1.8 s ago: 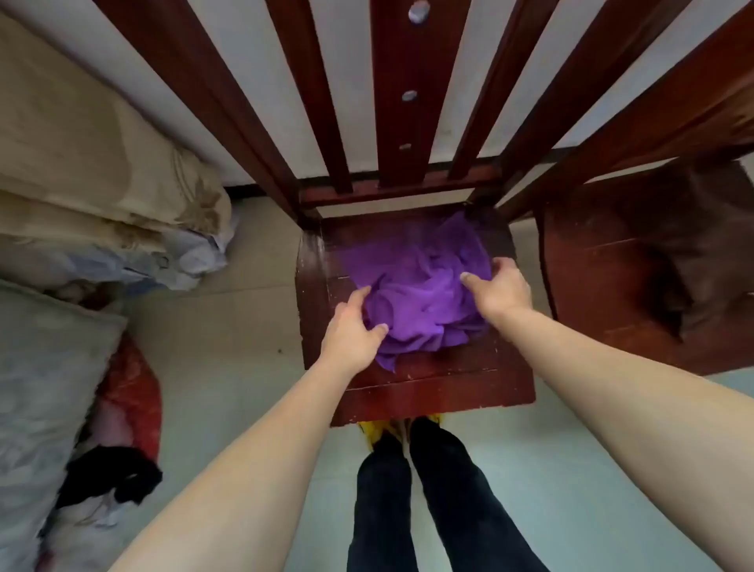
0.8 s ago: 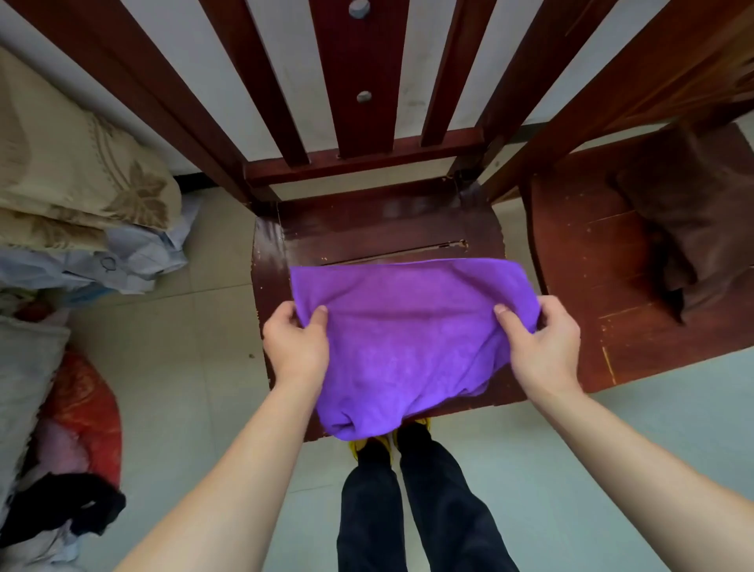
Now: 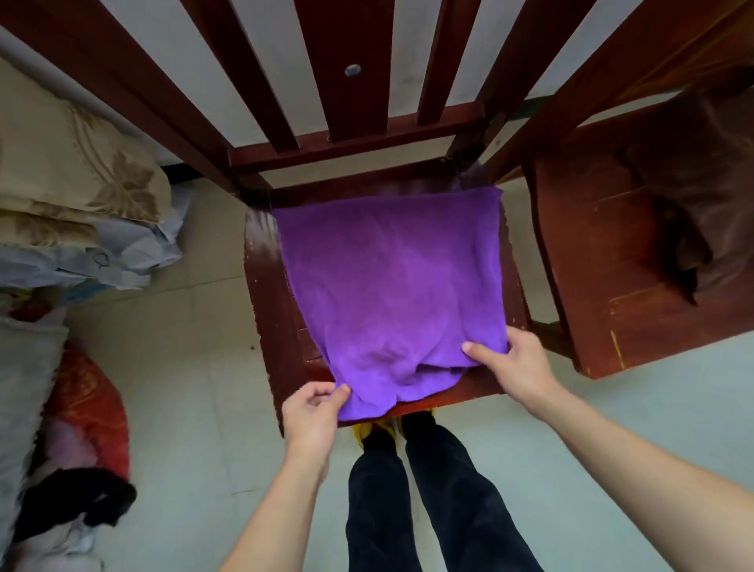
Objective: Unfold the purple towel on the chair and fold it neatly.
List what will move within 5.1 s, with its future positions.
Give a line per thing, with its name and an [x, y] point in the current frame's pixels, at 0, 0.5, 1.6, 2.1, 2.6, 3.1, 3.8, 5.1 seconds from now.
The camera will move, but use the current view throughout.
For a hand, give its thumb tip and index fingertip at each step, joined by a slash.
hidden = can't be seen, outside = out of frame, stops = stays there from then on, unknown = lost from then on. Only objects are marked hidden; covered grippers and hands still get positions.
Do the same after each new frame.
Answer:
purple towel: [396, 292] [387, 264] [421, 293] [407, 310] [401, 314] [402, 308] [394, 300] [394, 291]
left hand: [348, 390]/[341, 392] [274, 252]/[281, 248] [358, 390]/[344, 402] [354, 295]/[324, 287] [317, 346]/[305, 352] [297, 249]/[288, 266] [334, 390]/[316, 408] [327, 412]/[311, 427]
right hand: [463, 351]/[471, 342] [483, 205]/[472, 224] [561, 359]/[560, 353] [472, 274]/[486, 276] [525, 320]/[524, 311] [501, 223]/[505, 219] [515, 357]/[515, 366] [504, 377]/[518, 387]

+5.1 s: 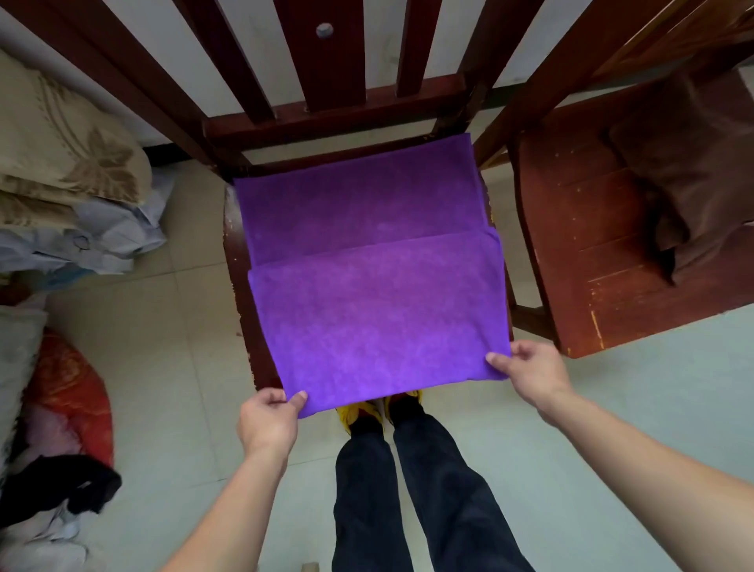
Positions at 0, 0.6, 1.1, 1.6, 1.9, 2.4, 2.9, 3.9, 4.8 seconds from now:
purple towel: [377, 271] [377, 278] [376, 277] [386, 332] [386, 440] [415, 556] outside [379, 310] [378, 289]
left hand: [308, 391]/[291, 406] [267, 268]/[251, 279] [299, 396]/[288, 415] [288, 472]/[290, 485] outside outside outside [230, 224]/[233, 214] [316, 305]/[321, 301]
right hand: [485, 357]/[499, 367] [483, 232]/[496, 247] [485, 384]/[498, 400] [550, 427]/[535, 443] [578, 544]/[559, 563] outside outside [509, 171]/[491, 186] [442, 271]/[437, 275]

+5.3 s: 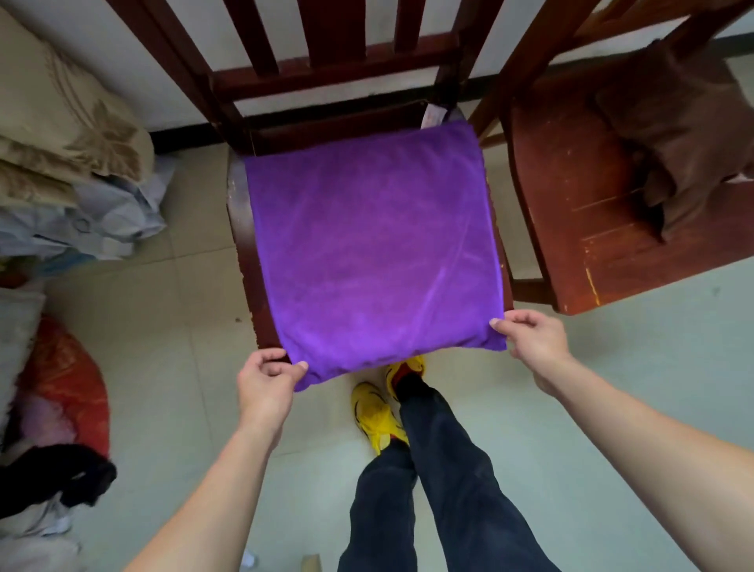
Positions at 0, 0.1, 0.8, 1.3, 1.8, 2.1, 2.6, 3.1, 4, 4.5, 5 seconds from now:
purple towel: [377, 248] [375, 246] [378, 254] [397, 291] [419, 326] [418, 293] [398, 258] [397, 255] [406, 258] [436, 243] [386, 261]
left hand: [304, 363]/[288, 354] [302, 362]/[285, 355] [322, 386]/[316, 398] [308, 417]/[306, 425] [309, 447]/[298, 454] [265, 343]/[266, 351] [259, 202]/[264, 206] [293, 222]/[281, 209] [418, 274]/[414, 214] [353, 254]/[341, 236] [239, 288]/[240, 275]
right hand: [490, 323]/[497, 322] [487, 323]/[498, 322] [489, 341]/[494, 353] [542, 345]/[542, 356] [567, 378]/[589, 377] [571, 271]/[573, 278] [508, 164]/[503, 171] [492, 157]/[485, 153] [485, 242]/[500, 246] [487, 213]/[500, 185] [345, 282]/[354, 256]

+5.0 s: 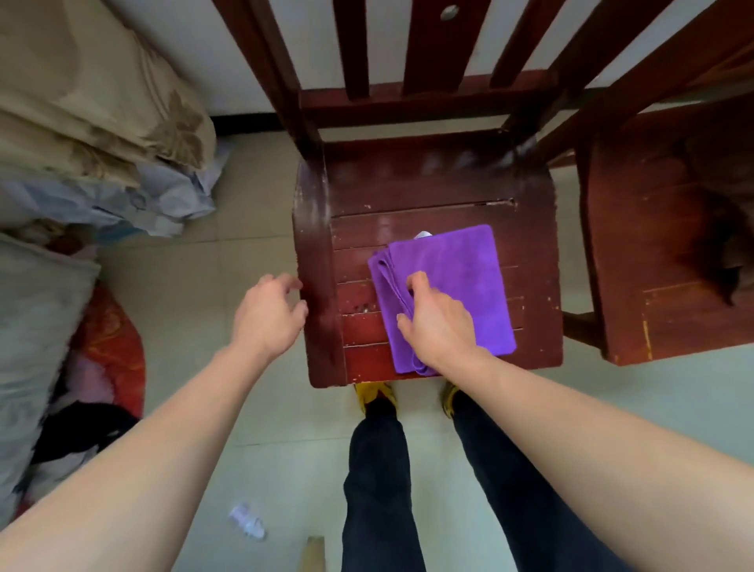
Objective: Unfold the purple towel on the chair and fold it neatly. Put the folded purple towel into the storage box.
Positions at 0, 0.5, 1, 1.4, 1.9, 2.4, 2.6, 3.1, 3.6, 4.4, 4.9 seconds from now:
purple towel: [445, 295] [447, 300] [444, 289] [447, 291] [467, 287] [442, 299] [438, 299] [443, 300] [438, 314] outside hidden
left hand: [300, 303]/[300, 288] [421, 309]/[425, 251] [405, 351]/[409, 332] [437, 311]/[440, 297] [454, 189]/[438, 249] [406, 273]/[402, 252] [393, 269]/[390, 237] [429, 297]/[421, 265] [410, 306]/[454, 249] outside unknown
right hand: [402, 311]/[413, 285] [472, 234]/[468, 224] [488, 339]/[480, 335] [504, 315]/[522, 307] [513, 320]/[516, 297] [471, 355]/[477, 340] [451, 367]/[460, 354] [452, 311]/[466, 335] [440, 327]/[473, 291] outside unknown

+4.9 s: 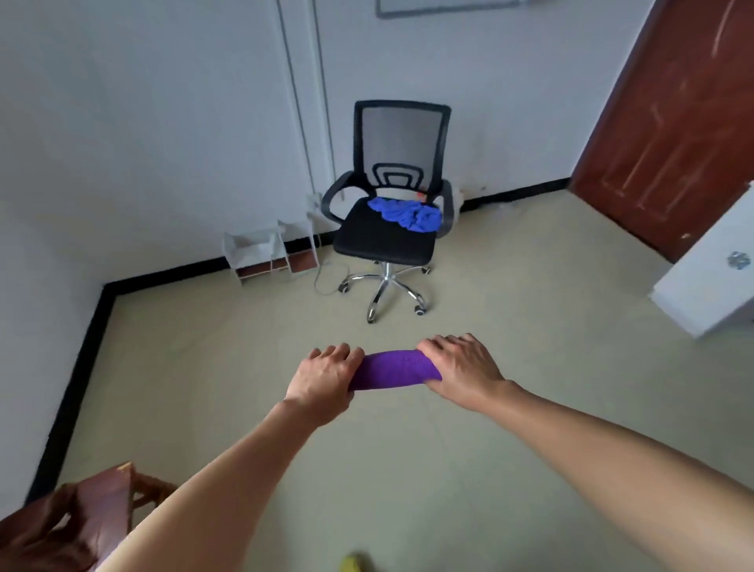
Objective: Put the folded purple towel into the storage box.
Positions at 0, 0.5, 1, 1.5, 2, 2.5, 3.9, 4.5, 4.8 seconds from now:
purple towel: [395, 369] [581, 207] outside outside outside outside outside outside outside
left hand: [343, 390]/[352, 365] [536, 215]/[549, 203] [724, 192]/[739, 185] outside outside outside outside outside outside/[737, 148]
right hand: [430, 382]/[425, 355] [606, 245]/[611, 226] outside outside outside outside outside outside outside

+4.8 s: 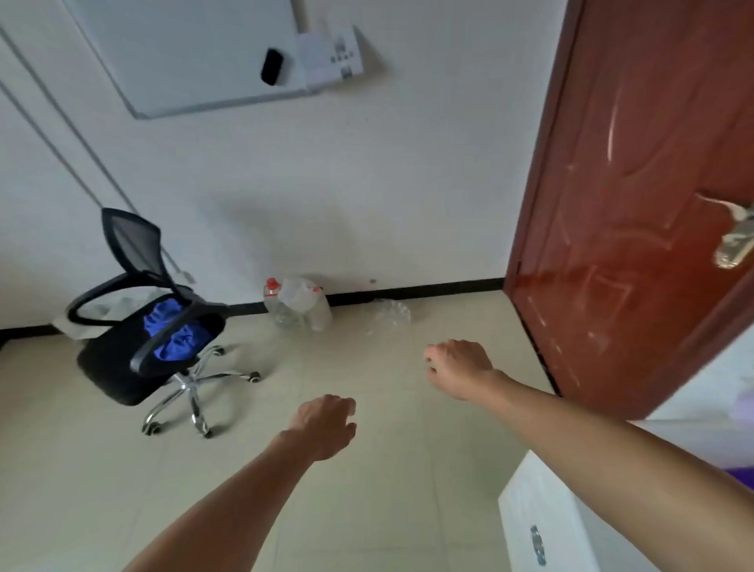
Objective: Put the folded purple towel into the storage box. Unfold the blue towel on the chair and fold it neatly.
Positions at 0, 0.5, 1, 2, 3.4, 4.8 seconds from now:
blue towel: [176, 329] [176, 329] [176, 329] [176, 329] [142, 343] [144, 345]
left hand: [356, 419]/[354, 406] [23, 523]/[32, 511] outside [2, 333]/[12, 334] [125, 320]/[126, 320] [121, 321]/[126, 320]
right hand: [436, 364]/[441, 368] [134, 409]/[142, 402] [65, 381]/[75, 378] [88, 321]/[100, 321] [125, 368]/[116, 367] [153, 360]/[149, 365]

